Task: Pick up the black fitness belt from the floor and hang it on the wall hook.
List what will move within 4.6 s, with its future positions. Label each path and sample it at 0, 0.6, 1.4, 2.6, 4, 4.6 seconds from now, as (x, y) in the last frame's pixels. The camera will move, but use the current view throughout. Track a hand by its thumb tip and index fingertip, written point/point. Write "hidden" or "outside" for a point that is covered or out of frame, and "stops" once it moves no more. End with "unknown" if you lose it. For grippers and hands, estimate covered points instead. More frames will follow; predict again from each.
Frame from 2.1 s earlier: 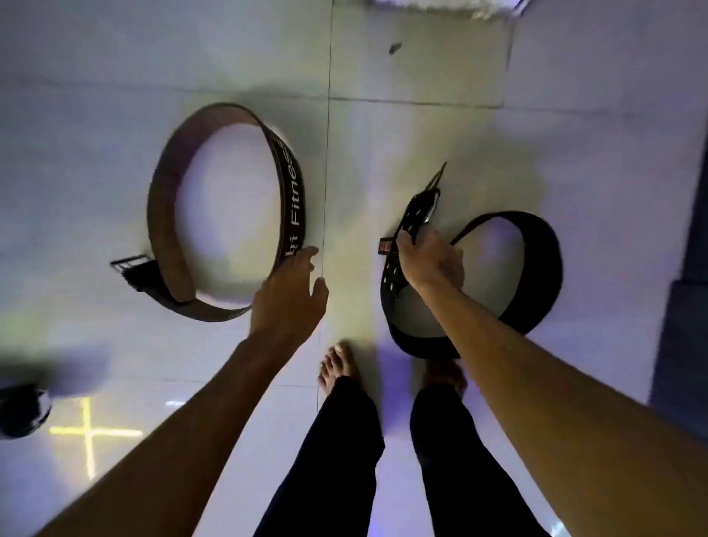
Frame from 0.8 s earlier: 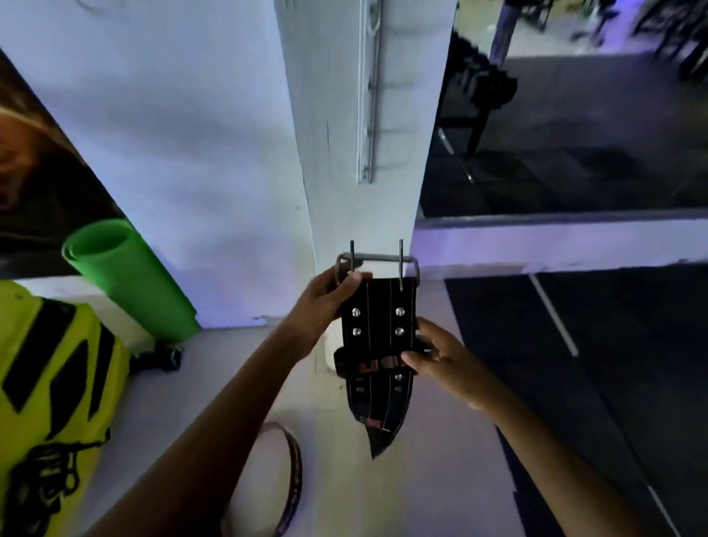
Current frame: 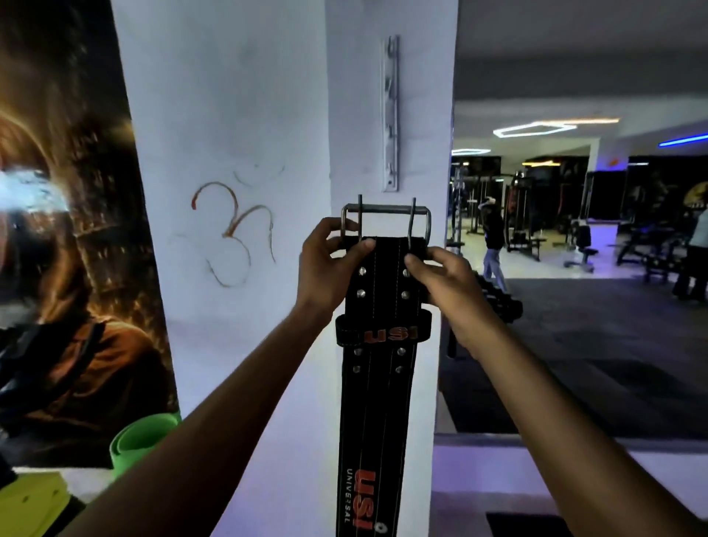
black USI weightlifting belt: (374, 443) (380, 396) (385, 396) (398, 408) (406, 449) (416, 457)
left hand: (369, 243)/(355, 234) (365, 167)/(355, 164) (372, 161)/(362, 161) (384, 371)/(389, 365) (370, 220)/(361, 189) (384, 246)/(378, 240)
right hand: (407, 255)/(401, 254) (404, 264)/(397, 262) (384, 397)/(389, 390) (419, 185)/(427, 173) (416, 223)/(434, 187) (421, 247)/(431, 233)

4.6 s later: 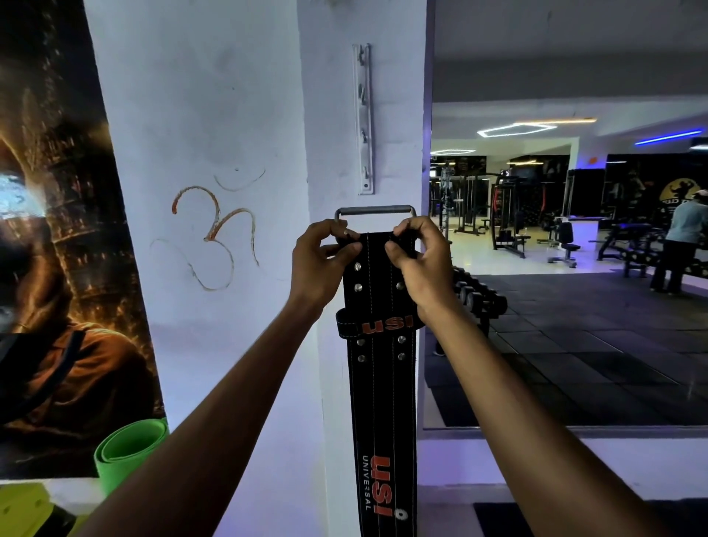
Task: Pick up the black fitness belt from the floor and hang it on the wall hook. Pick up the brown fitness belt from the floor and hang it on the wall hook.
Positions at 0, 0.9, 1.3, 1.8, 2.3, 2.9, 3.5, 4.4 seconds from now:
black USI weightlifting belt: (385, 448) (399, 388) (378, 340) (368, 303) (372, 300) (369, 305) (367, 316) (368, 303)
left hand: (354, 248)/(348, 242) (365, 228)/(367, 221) (351, 214)/(352, 211) (348, 195)/(350, 189) (349, 194)/(334, 177) (349, 199)/(347, 191) (350, 256)/(349, 242) (322, 336)/(321, 329)
right hand: (389, 248)/(396, 235) (402, 223)/(402, 215) (383, 206)/(380, 204) (377, 187)/(374, 185) (379, 186)/(376, 186) (383, 194)/(391, 186) (393, 237)/(389, 245) (370, 322)/(365, 317)

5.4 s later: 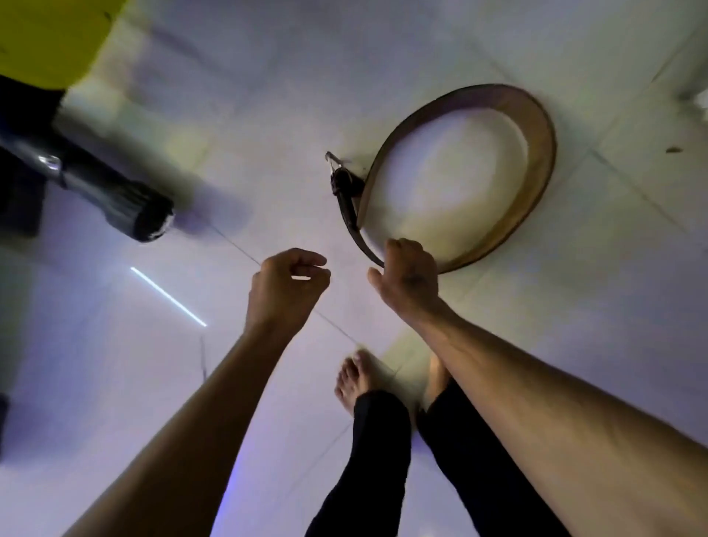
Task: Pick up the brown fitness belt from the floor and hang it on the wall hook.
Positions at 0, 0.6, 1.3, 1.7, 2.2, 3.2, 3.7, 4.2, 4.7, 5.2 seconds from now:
left hand: (325, 276)/(329, 267) (447, 87)/(388, 169) unknown
right hand: (378, 279)/(391, 267) (664, 186)/(604, 253) unknown

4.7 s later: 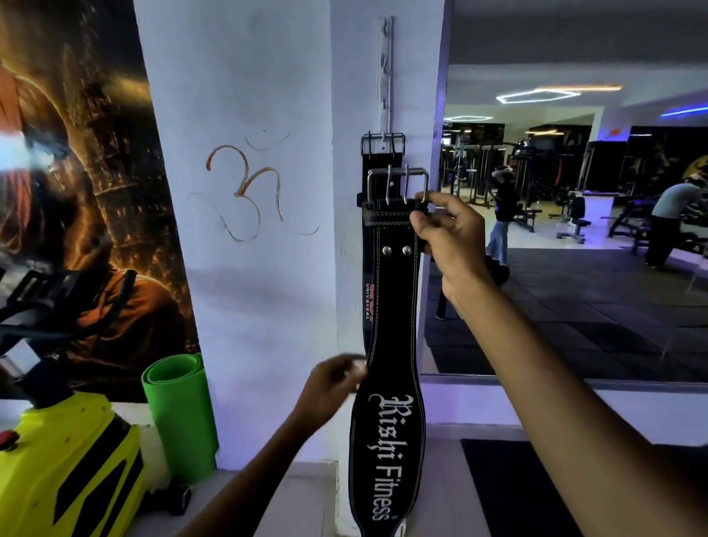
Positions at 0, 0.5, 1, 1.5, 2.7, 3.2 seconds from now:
brown and black Rishi Fitness belt: (389, 426) (427, 404) (415, 324) (384, 245) (385, 213) (384, 215)
left hand: (369, 367)/(371, 368) (401, 213)/(395, 203) (398, 178)/(395, 166) (386, 111)/(371, 87) (381, 73)/(374, 72) (378, 86)/(373, 86)
right hand: (412, 219)/(418, 199) (424, 212)/(435, 192) (409, 166)/(409, 160) (397, 99)/(399, 92) (389, 71)/(398, 70) (390, 86)/(399, 77)

